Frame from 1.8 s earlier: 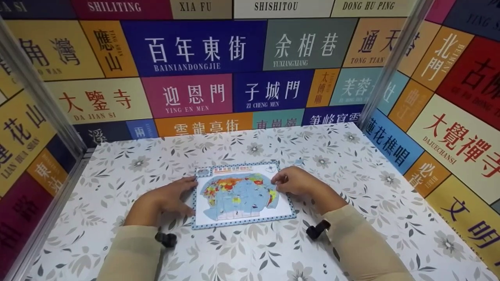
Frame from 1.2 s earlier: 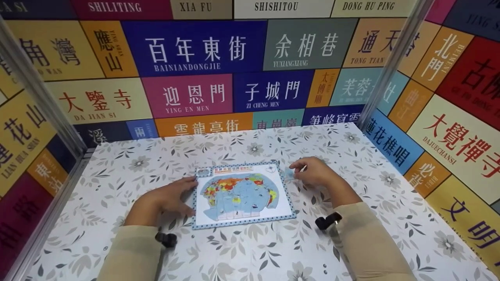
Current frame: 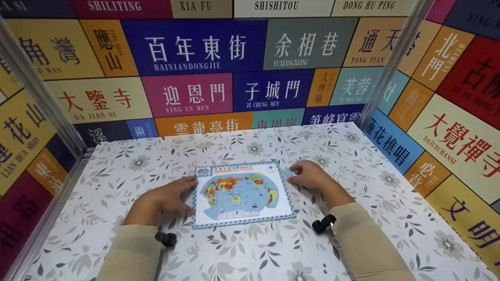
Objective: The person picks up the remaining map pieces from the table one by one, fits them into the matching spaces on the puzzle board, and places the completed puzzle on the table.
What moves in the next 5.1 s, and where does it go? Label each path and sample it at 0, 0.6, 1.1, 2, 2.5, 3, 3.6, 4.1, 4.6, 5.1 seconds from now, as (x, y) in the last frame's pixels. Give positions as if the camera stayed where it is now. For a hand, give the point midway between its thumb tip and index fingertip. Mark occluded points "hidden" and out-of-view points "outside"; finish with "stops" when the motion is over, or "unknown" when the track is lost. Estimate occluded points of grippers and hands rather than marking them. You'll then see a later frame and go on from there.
light blue map puzzle piece: (290, 173) (288, 170) (269, 170) (214, 186) (204, 192) (204, 199) stops
right hand: (293, 171) (292, 169) (273, 170) (219, 186) (209, 191) (208, 198) stops

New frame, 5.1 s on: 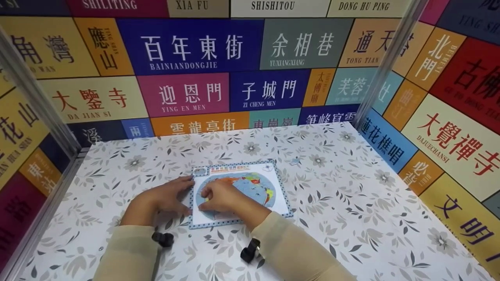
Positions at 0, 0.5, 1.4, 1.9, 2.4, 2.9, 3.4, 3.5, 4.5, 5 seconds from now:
right hand: (206, 200) (206, 199) (204, 200) (214, 184) (256, 159) (290, 153) (300, 154) stops

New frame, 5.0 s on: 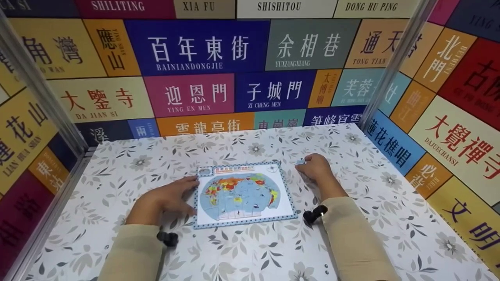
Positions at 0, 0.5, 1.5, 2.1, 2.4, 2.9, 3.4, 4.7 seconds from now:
small blue map puzzle piece: (301, 162) (297, 158) (277, 183) (270, 202) (271, 207) (270, 209) (270, 209) hidden
right hand: (306, 159) (301, 155) (280, 181) (274, 201) (275, 207) stops

